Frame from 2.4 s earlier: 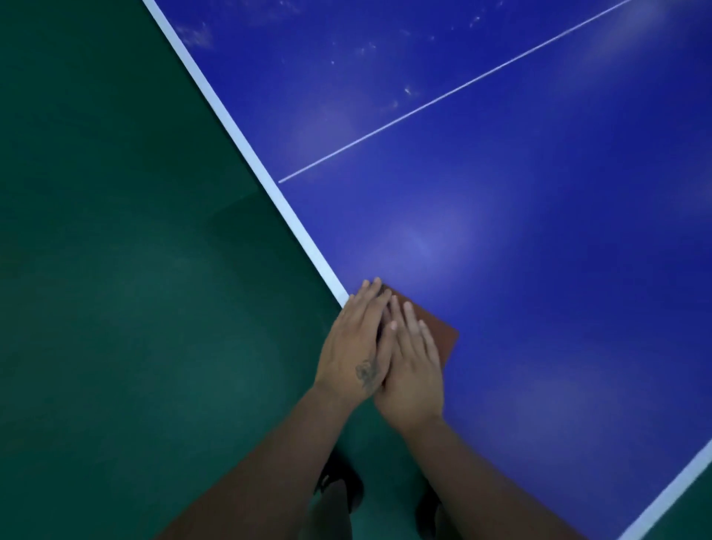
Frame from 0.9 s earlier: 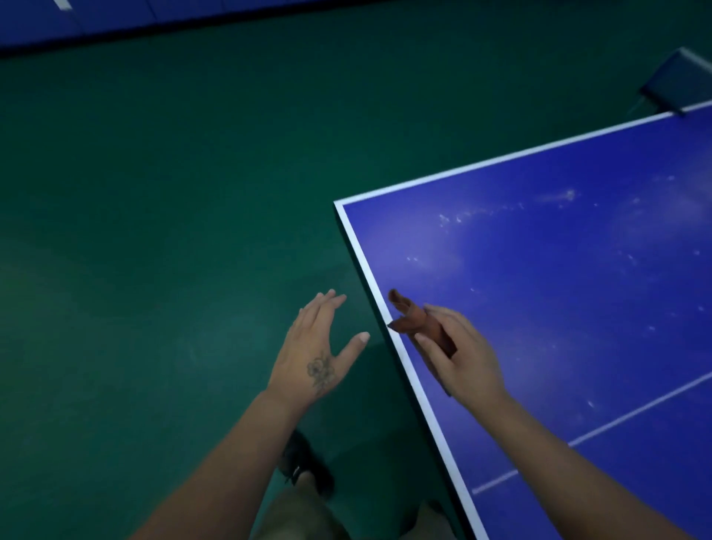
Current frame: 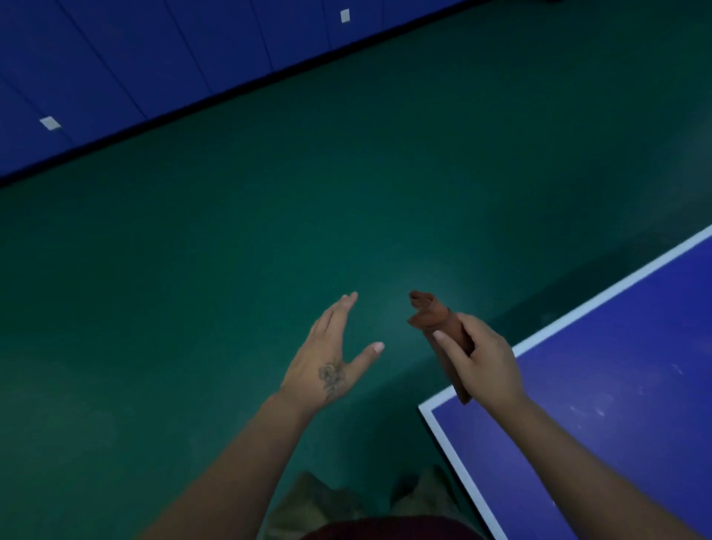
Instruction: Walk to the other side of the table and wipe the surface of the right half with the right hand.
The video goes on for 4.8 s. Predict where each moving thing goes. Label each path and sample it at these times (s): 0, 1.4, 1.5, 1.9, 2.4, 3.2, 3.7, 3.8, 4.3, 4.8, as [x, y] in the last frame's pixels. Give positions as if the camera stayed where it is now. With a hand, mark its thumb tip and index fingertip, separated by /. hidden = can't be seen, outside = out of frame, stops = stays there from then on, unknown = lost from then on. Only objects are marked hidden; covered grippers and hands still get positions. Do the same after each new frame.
brown rag: [443, 332] [638, 115] [662, 110] outside outside outside outside outside outside outside
left hand: [379, 342]/[352, 292] [615, 59]/[632, 41] [643, 58]/[662, 43] outside outside outside outside outside outside outside
right hand: [440, 335]/[444, 327] [632, 118]/[641, 113] [656, 112]/[665, 107] outside outside outside outside outside outside outside

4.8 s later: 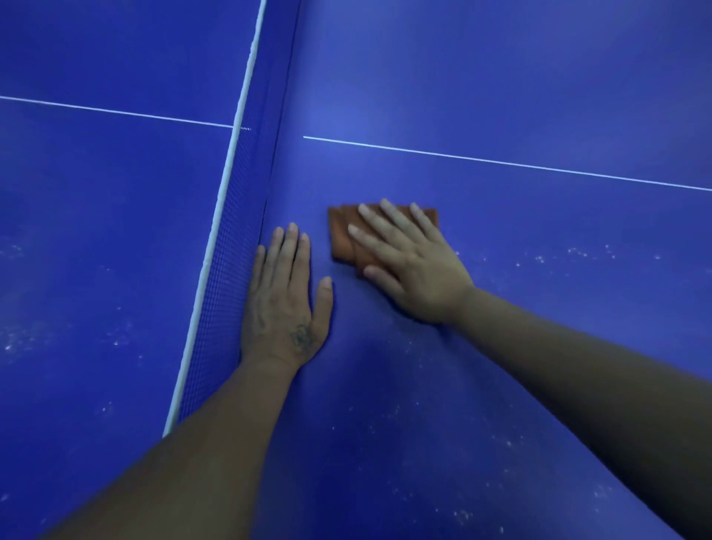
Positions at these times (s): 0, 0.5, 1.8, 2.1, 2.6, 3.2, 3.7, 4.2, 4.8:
brown rag: [380, 238] [414, 192] [419, 361] [407, 239] [367, 457] [406, 385] [446, 243] [439, 458] [516, 240]
left hand: [322, 275]/[296, 234] [315, 275]/[296, 234] [314, 281]/[297, 234] [311, 278]/[299, 235] [316, 297]/[311, 260] [326, 306]/[308, 261] [332, 303]/[309, 259] [340, 304]/[308, 261] [339, 302]/[306, 260]
right hand: [368, 263]/[358, 224] [413, 196]/[399, 165] [414, 373]/[399, 328] [400, 235]/[400, 201] [362, 464]/[344, 416] [393, 393]/[384, 344] [435, 249]/[428, 211] [423, 474]/[412, 416] [503, 250]/[499, 209]

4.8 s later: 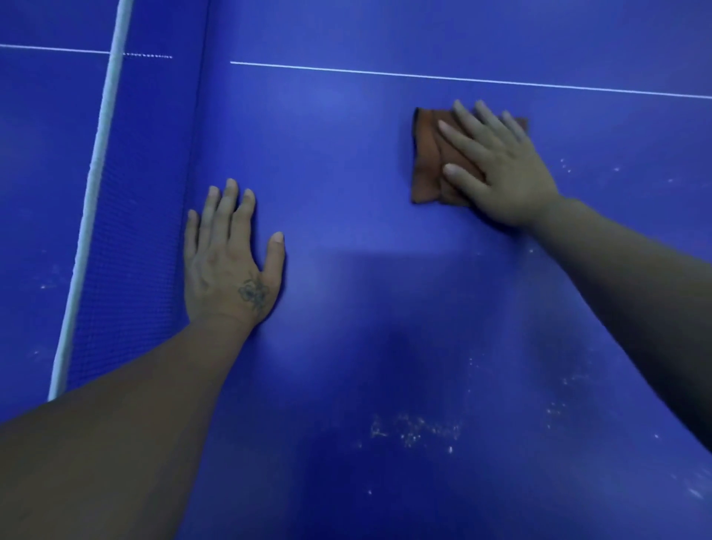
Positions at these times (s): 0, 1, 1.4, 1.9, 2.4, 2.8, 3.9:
brown rag: [462, 157] [462, 250] [428, 435] [365, 306] [339, 341] [380, 386] outside
left hand: [271, 229]/[235, 188] [274, 232]/[238, 191] [263, 266]/[232, 222] [228, 363]/[204, 316] stops
right hand: [447, 167]/[443, 125] [443, 258]/[451, 208] [414, 450]/[404, 393] [344, 313]/[347, 265] [322, 347]/[308, 301] [360, 393]/[349, 341] outside/[437, 481]

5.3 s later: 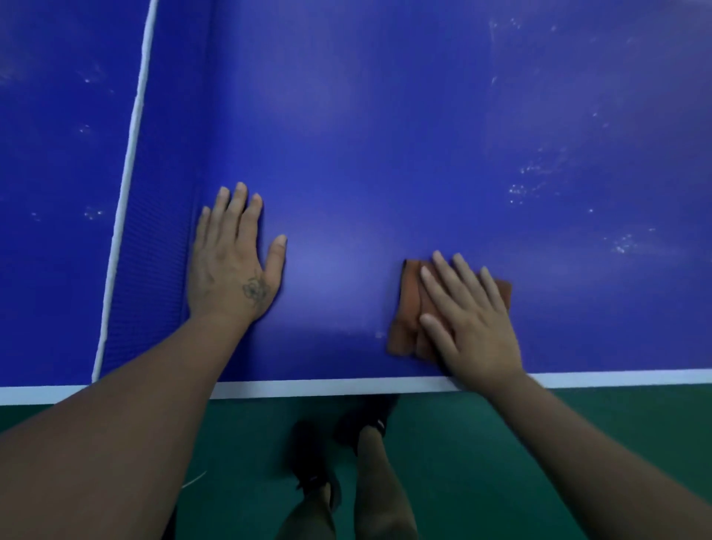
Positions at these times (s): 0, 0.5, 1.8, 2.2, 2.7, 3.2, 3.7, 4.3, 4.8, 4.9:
brown rag: [445, 313] [465, 252] [346, 375] [396, 317] [529, 117] outside outside outside outside outside
left hand: [278, 233]/[245, 191] [277, 232]/[245, 191] [275, 234]/[246, 194] [316, 215]/[298, 183] [450, 112]/[421, 87] [471, 50]/[432, 18] [463, 56]/[428, 22] [459, 52]/[427, 22] [452, 52]/[425, 27] [451, 53]/[426, 26]
right hand: [428, 311]/[429, 269] [455, 239]/[475, 211] [321, 402]/[317, 341] [375, 319]/[372, 286] [545, 104]/[543, 77] outside outside outside outside outside

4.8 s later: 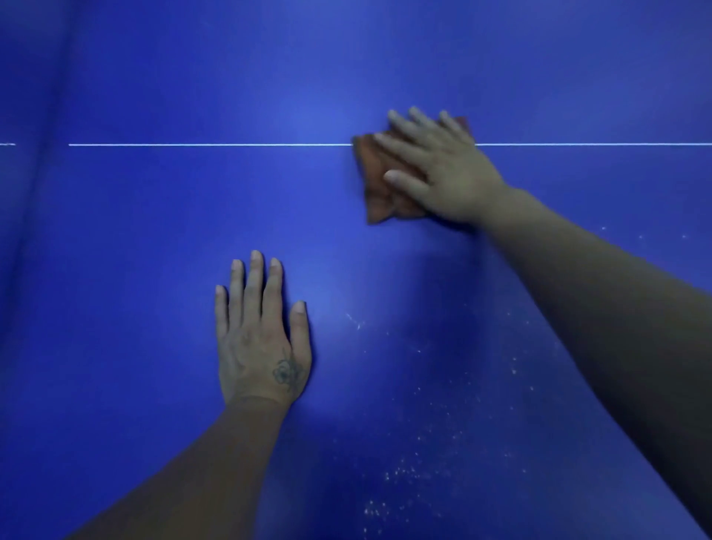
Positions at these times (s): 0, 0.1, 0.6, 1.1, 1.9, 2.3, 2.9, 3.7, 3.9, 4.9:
brown rag: [409, 171] [445, 162] [427, 327] [391, 214] [454, 219] [463, 426] [386, 379] [446, 374] [459, 522] outside
left hand: [293, 301]/[264, 261] [292, 301]/[265, 261] [292, 302]/[264, 261] [287, 302]/[264, 261] [287, 303]/[264, 260] [289, 306]/[265, 263] [261, 473]/[225, 422] [259, 476]/[223, 426] stops
right hand: [390, 176]/[383, 136] [421, 161]/[421, 122] [402, 331]/[406, 281] [369, 208]/[369, 174] [435, 214]/[434, 176] [443, 423]/[449, 370] [367, 375]/[364, 330] [425, 373]/[424, 322] [433, 521]/[437, 455] outside

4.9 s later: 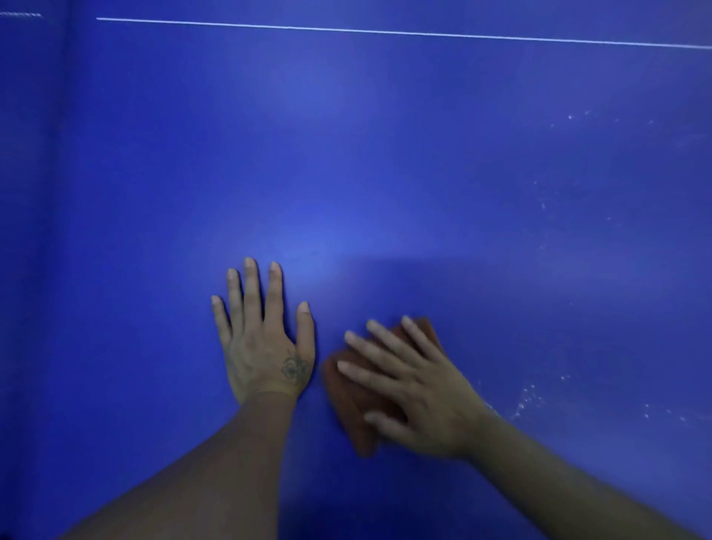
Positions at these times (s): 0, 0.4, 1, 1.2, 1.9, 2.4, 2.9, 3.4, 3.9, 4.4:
brown rag: [382, 384] [445, 254] [480, 343] [436, 305] [375, 378] [479, 483] [497, 469] [396, 539] [452, 398] outside
left hand: [296, 303]/[263, 264] [297, 303]/[264, 265] [294, 382]/[260, 341] [297, 427]/[273, 379] stops
right hand: [368, 410]/[345, 358] [437, 254]/[429, 214] [467, 338]/[491, 301] [410, 303]/[430, 259] [359, 394]/[344, 347] [454, 484]/[462, 434] [475, 470]/[485, 423] outside/[361, 506] [443, 397]/[434, 357] outside/[428, 526]

